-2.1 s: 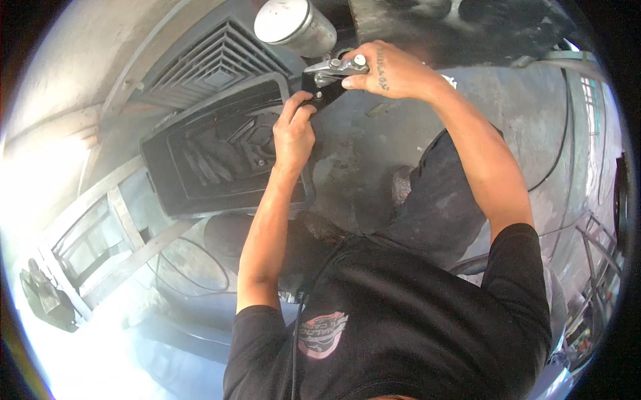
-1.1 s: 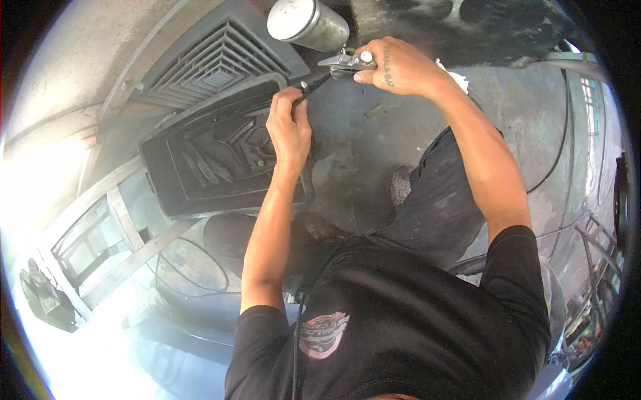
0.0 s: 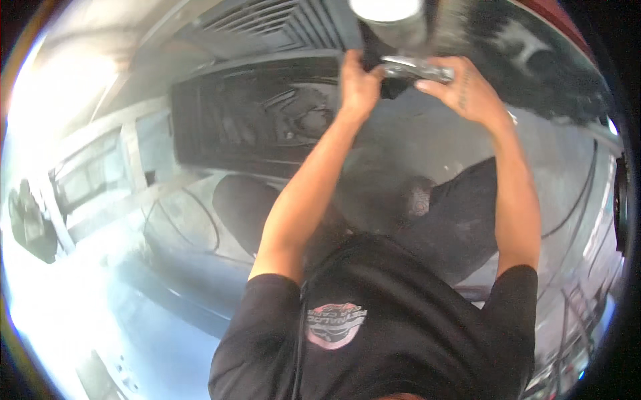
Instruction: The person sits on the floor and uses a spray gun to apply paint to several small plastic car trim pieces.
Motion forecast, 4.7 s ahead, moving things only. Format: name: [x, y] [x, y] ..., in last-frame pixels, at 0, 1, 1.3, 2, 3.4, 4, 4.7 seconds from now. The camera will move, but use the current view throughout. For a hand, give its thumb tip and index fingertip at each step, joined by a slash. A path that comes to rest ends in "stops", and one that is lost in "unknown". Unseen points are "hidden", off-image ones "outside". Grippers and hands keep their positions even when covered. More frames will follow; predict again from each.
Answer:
metal spray gun with paint cup: [403, 48] [418, 46] [411, 50] [417, 52] [414, 42] [398, 49] [396, 41]
black triangular trim piece: [386, 68] [333, 89] [230, 135] [236, 111] [239, 115] stops
black triangular trim piece: hidden [265, 98] [265, 98] [265, 98] [367, 95] [385, 84] [384, 80]
left hand: [383, 69]/[366, 52] [319, 75]/[309, 71] [211, 124]/[199, 131] [235, 122]/[226, 121] [350, 87]/[340, 58] [380, 77]/[373, 54] [382, 69]/[377, 55]

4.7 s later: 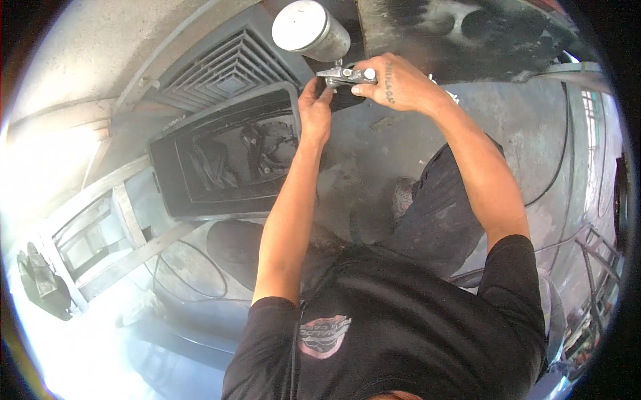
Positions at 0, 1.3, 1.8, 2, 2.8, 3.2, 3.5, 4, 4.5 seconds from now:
metal spray gun with paint cup: [334, 58] [331, 58] [328, 63] [328, 65] [342, 53] [340, 54] [337, 55] [346, 49] [341, 50]
black triangular trim piece: [339, 96] [320, 89] [315, 86] [317, 86] [315, 87] [311, 90] [318, 91] [329, 91] [339, 93]
left hand: [332, 87]/[326, 75] [314, 84]/[310, 75] [306, 77]/[299, 68] [301, 78]/[299, 70] [303, 85]/[295, 76] [294, 89]/[286, 81] [302, 86]/[296, 79] [319, 73]/[311, 79] [325, 74]/[317, 83]
right hand: [358, 89]/[365, 84] [356, 86]/[358, 80] [355, 94]/[358, 86] [354, 96]/[357, 88] [364, 82]/[364, 70] [363, 82]/[360, 67] [360, 86]/[356, 70] [369, 81]/[368, 65] [369, 83]/[365, 68]

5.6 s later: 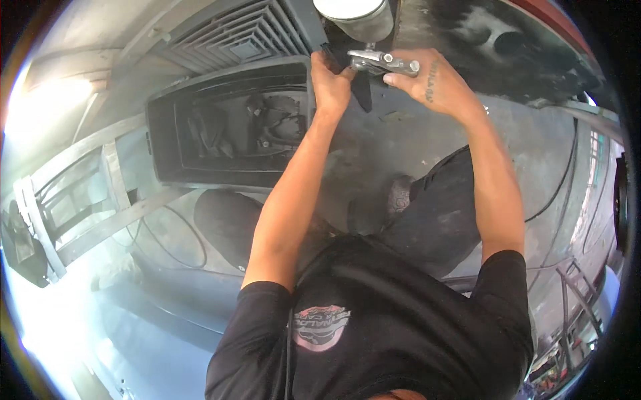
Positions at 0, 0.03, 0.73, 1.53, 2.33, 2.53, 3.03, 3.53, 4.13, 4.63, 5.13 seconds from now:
metal spray gun with paint cup: [370, 42] [367, 43] [369, 56] [363, 56] [398, 51] [374, 62] [364, 94] [390, 79] [386, 69] [366, 73] [374, 81]
black triangular trim piece: [354, 83] [352, 83] [345, 80] [343, 77] [400, 234] [407, 286] [359, 247] [330, 261] [355, 267] [348, 127] [353, 108]
left hand: [349, 65]/[337, 54] [349, 64]/[337, 54] [351, 62]/[326, 40] [337, 54]/[318, 44] [388, 248]/[397, 217] [394, 295]/[410, 282] [361, 262]/[363, 238] [318, 280]/[333, 263] [350, 288]/[370, 259] [335, 97]/[364, 101] [361, 80]/[351, 67]
right hand: [390, 79]/[389, 62] [389, 81]/[388, 63] [393, 91]/[393, 80] [391, 88]/[390, 69] [410, 92]/[424, 68] [397, 103]/[406, 70] [407, 132]/[401, 102] [426, 117]/[424, 91] [418, 111]/[415, 80] [400, 109]/[395, 88] [408, 111]/[404, 93]

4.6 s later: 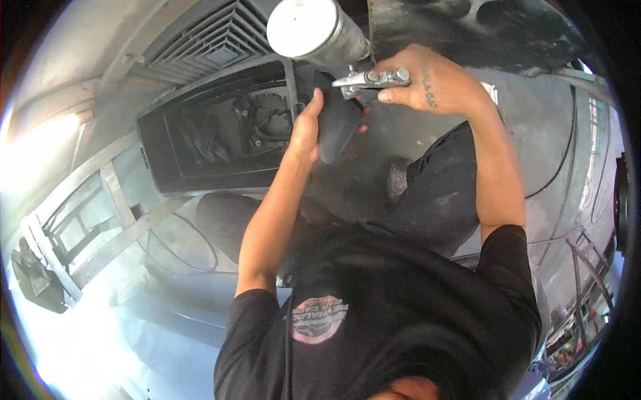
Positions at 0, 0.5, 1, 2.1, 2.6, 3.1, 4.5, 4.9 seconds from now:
metal spray gun with paint cup: [346, 62] [355, 69] [355, 53] [378, 38] [386, 42] [380, 42] [378, 36] [381, 19]
black triangular trim piece: [337, 118] [337, 99] [347, 92] [220, 123] [227, 125] [224, 125] [210, 130] [210, 130]
long black trim piece with bolt: [243, 116] [243, 116] [243, 116] [243, 116] [243, 116] [243, 116] [229, 107] [230, 100]
left hand: [319, 89]/[350, 89] [343, 68]/[332, 56] [314, 58]/[343, 60] [210, 109]/[199, 107] [216, 123]/[209, 111] [216, 125]/[208, 110] [244, 116]/[214, 100] [263, 104]/[233, 89]
right hand: [384, 95]/[378, 73] [393, 96]/[388, 77] [385, 82]/[382, 61] [393, 76]/[394, 51] [396, 79]/[395, 56] [392, 79]/[390, 53] [395, 74]/[388, 51] [393, 60]/[392, 40]

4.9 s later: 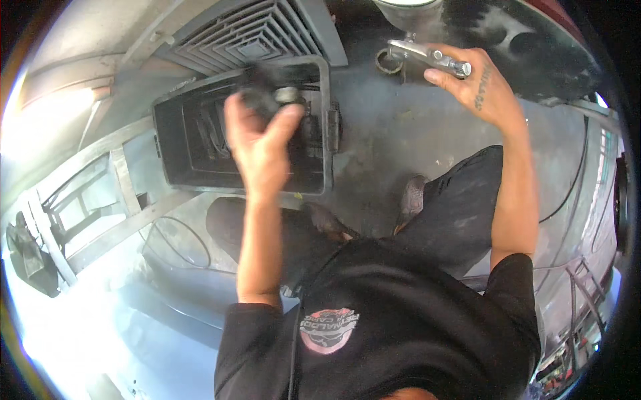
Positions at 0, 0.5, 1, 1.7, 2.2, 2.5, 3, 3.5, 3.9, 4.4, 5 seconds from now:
metal spray gun with paint cup: [419, 36] [390, 44] [384, 41] [380, 43] [384, 40] [377, 36] [380, 45] [382, 43] [377, 51] [382, 47] [377, 37]
long black trim piece with bolt: [266, 97] [355, 60] [362, 63] [364, 62] [360, 63] [365, 64] [349, 54] [336, 47] [333, 46] [326, 40] [323, 38]
left hand: [296, 106]/[265, 87] [366, 80]/[341, 48] [370, 80]/[361, 56] [370, 83]/[359, 43] [367, 81]/[355, 38] [369, 77]/[364, 45] [355, 58]/[343, 31] [342, 51]/[298, 20] [346, 50]/[303, 19] [341, 46]/[290, 17] [336, 44]/[295, 12]
right hand: [427, 78]/[426, 57] [415, 83]/[415, 66] [409, 82]/[410, 70] [405, 79]/[407, 68] [408, 77]/[410, 68] [405, 79]/[404, 66] [407, 80]/[408, 72] [406, 83]/[405, 66] [404, 89]/[404, 71] [405, 82]/[406, 65] [402, 78]/[402, 65]

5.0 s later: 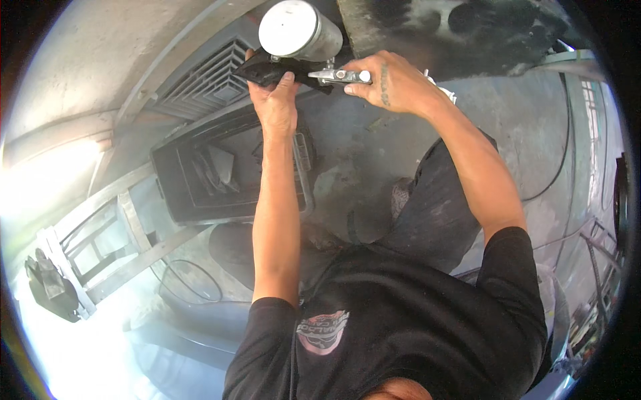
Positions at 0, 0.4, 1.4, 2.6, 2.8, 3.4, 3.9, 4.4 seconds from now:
long black trim piece with bolt: [276, 72] [272, 71] [320, 93] [330, 96] [330, 100] [317, 97] [310, 89] [301, 80]
left hand: [292, 73]/[253, 52] [281, 74]/[240, 56] [312, 77]/[294, 68] [311, 79]/[308, 76] [303, 73]/[308, 71] [319, 85]/[313, 72] [295, 74]/[279, 63] [291, 72]/[274, 58]

